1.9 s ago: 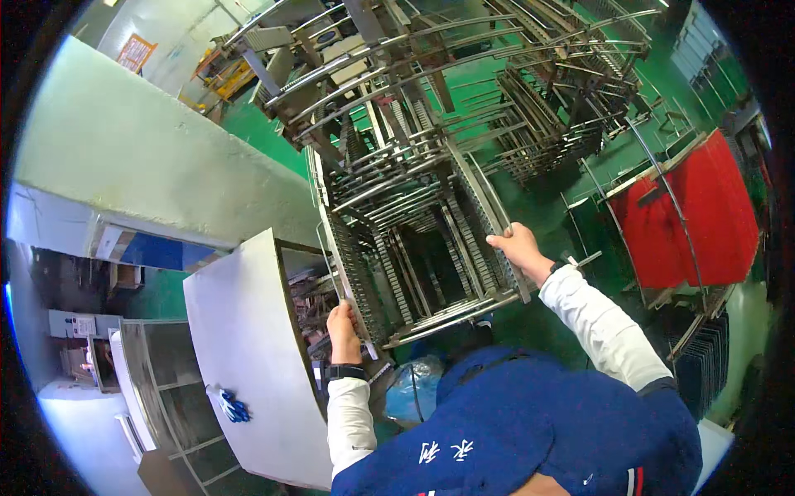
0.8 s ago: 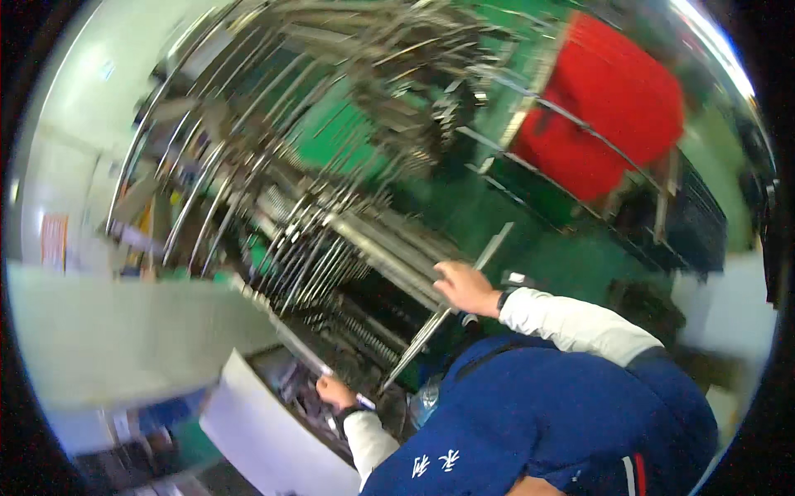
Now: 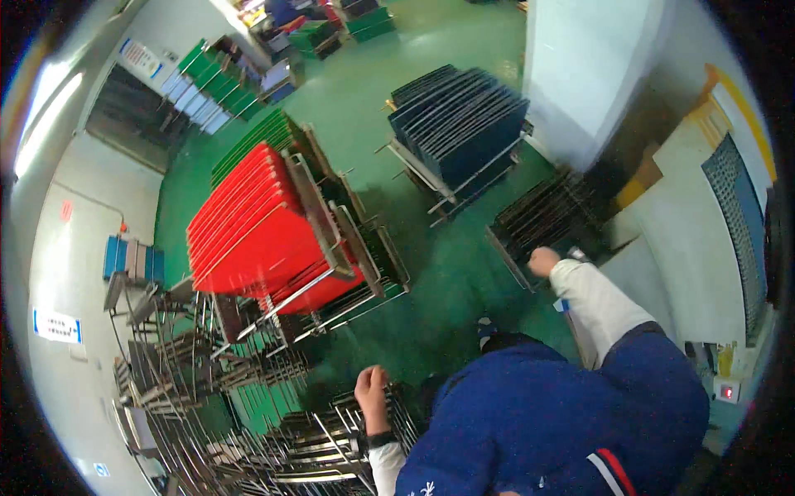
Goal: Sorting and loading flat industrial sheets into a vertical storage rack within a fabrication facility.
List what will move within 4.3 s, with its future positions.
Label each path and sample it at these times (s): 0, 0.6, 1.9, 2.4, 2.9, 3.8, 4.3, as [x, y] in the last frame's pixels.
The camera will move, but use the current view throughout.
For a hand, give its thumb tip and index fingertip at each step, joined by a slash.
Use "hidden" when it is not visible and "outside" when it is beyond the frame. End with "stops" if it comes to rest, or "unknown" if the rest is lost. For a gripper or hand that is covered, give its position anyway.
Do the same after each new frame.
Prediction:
metal rack of blue sheets: [462, 131] [462, 131] [461, 127] [477, 140] [550, 147] [659, 310] [660, 313]
left hand: [377, 370]/[379, 369] [424, 230]/[429, 234] [392, 153]/[403, 167] [398, 146]/[407, 154] [439, 116]/[445, 119] [646, 231]/[646, 239] [635, 235]/[630, 235]
right hand: [533, 263]/[535, 264] [568, 310]/[568, 314] [523, 116]/[522, 123] [557, 151]/[551, 160] [630, 192]/[623, 196] [665, 407]/[659, 399] [675, 409]/[667, 405]

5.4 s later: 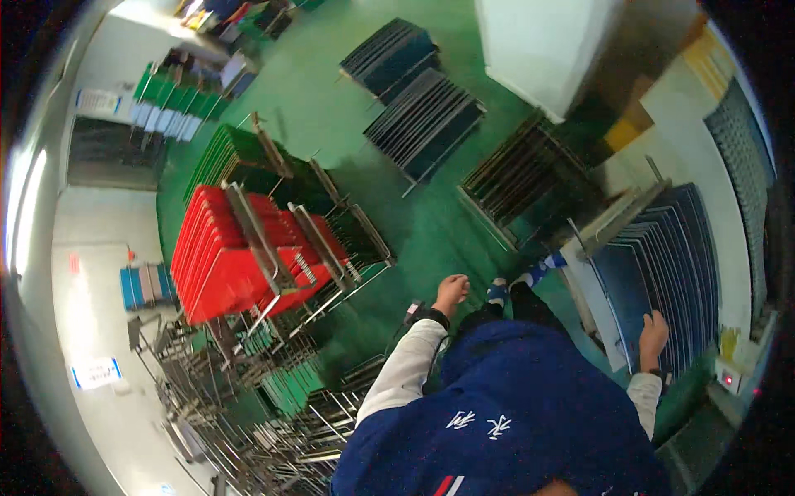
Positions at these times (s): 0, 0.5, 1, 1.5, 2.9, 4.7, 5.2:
blue flat sheet: [627, 295] [684, 300] [730, 249] [746, 200] [750, 184] [761, 173] [761, 173]
blue flat sheet: hidden hidden hidden hidden hidden [650, 310] [709, 311]
left hand: [465, 277]/[466, 275] [459, 290]/[459, 292] [478, 292]/[478, 294] [512, 282]/[511, 282] [521, 288]/[520, 291] [504, 288]/[503, 288] [517, 287]/[514, 288]
right hand: [647, 318]/[653, 314] [733, 355]/[740, 348] [743, 336]/[744, 331] [756, 262]/[755, 257] [752, 221]/[759, 216] [643, 324]/[646, 323] [715, 364]/[717, 365]

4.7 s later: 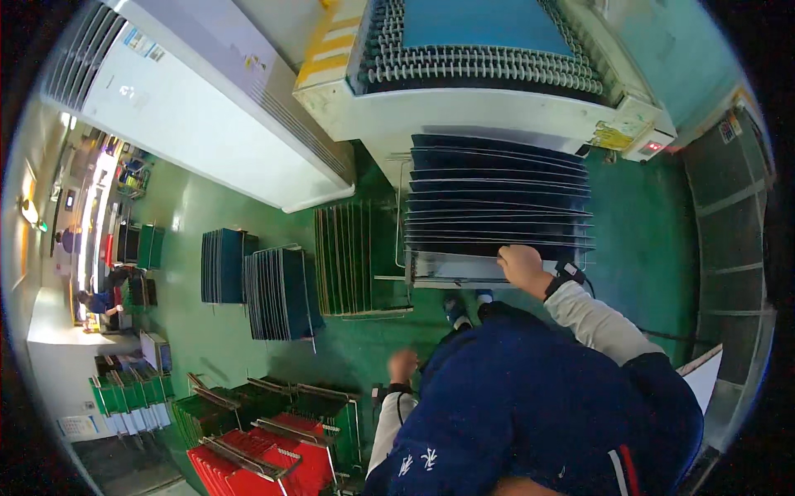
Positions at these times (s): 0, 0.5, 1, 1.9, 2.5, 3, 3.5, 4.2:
blue flat sheet: [494, 248] [493, 207] [504, 124] [624, 82] [663, 69] [687, 88] [684, 96] [672, 92]
left hand: [407, 349]/[409, 349] [415, 339]/[416, 339] [423, 316]/[427, 317] [474, 159]/[490, 160] [484, 144]/[490, 149] [467, 144]/[472, 146] [462, 132]/[469, 134] [456, 129]/[463, 131]
right hand: [501, 263]/[503, 258] [566, 215]/[573, 208] [569, 176]/[570, 170] [522, 161]/[513, 173] [634, 182]/[630, 184] [640, 178]/[638, 181] [636, 168]/[634, 168] [633, 168]/[630, 169]

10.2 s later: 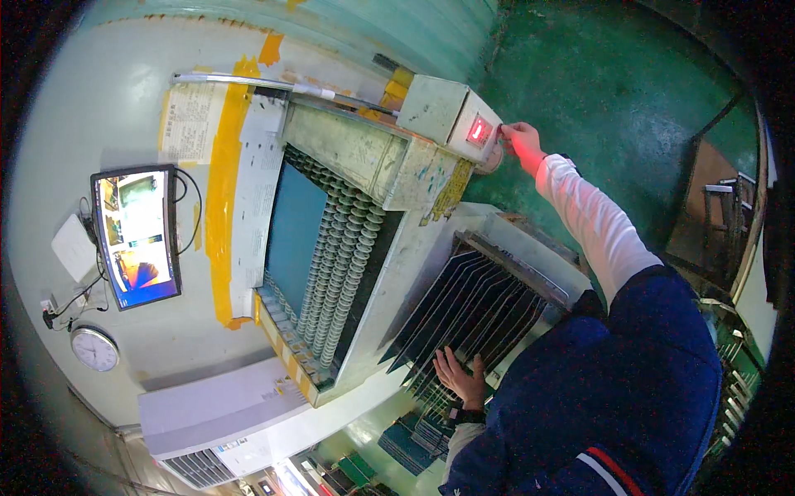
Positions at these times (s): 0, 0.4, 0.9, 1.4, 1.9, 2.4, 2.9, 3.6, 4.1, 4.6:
left hand: [479, 356]/[448, 349] [478, 356]/[448, 348] [478, 355]/[448, 348] [478, 356]/[448, 349] [478, 356]/[448, 349] [478, 357]/[448, 349] [478, 357]/[447, 350] [478, 356]/[448, 349] [479, 355]/[449, 348] [464, 380]/[437, 377]
right hand: [503, 126]/[505, 131] [503, 127]/[504, 129] [503, 126]/[505, 129] [505, 127]/[506, 131] [503, 127]/[505, 132] [504, 127]/[505, 131] [504, 127]/[505, 130] [503, 131]/[505, 134] [494, 211]/[498, 213] [480, 368]/[478, 361]

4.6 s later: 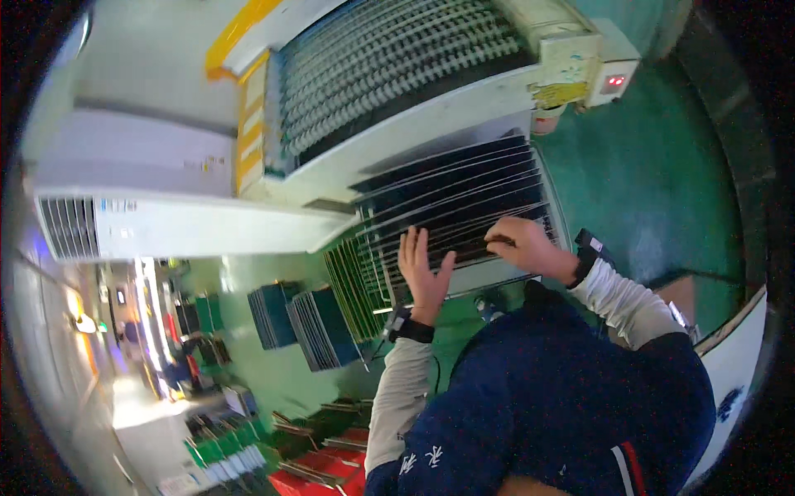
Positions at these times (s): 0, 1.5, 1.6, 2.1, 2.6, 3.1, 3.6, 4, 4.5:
blue flat sheet: [470, 252] [415, 291] [396, 284] [391, 102] [374, 46] [349, 46] stops
blue flat sheet: hidden hidden hidden hidden hidden hidden [425, 277] [429, 278] [395, 292]
left hand: [448, 255]/[424, 233] [442, 358]/[435, 358] [445, 353]/[439, 355] [446, 334]/[441, 338] [449, 341]/[445, 348] [453, 341]/[452, 346] [461, 345]/[463, 348] [458, 357]/[460, 356] [453, 362]/[455, 365]
right hand: [495, 246]/[495, 237] [440, 276]/[450, 273] [439, 254]/[452, 247] [464, 90]/[461, 85] [406, 66]/[403, 74] [415, 225]/[418, 229] [453, 280]/[439, 265] [450, 263]/[448, 254] [423, 246]/[432, 240]

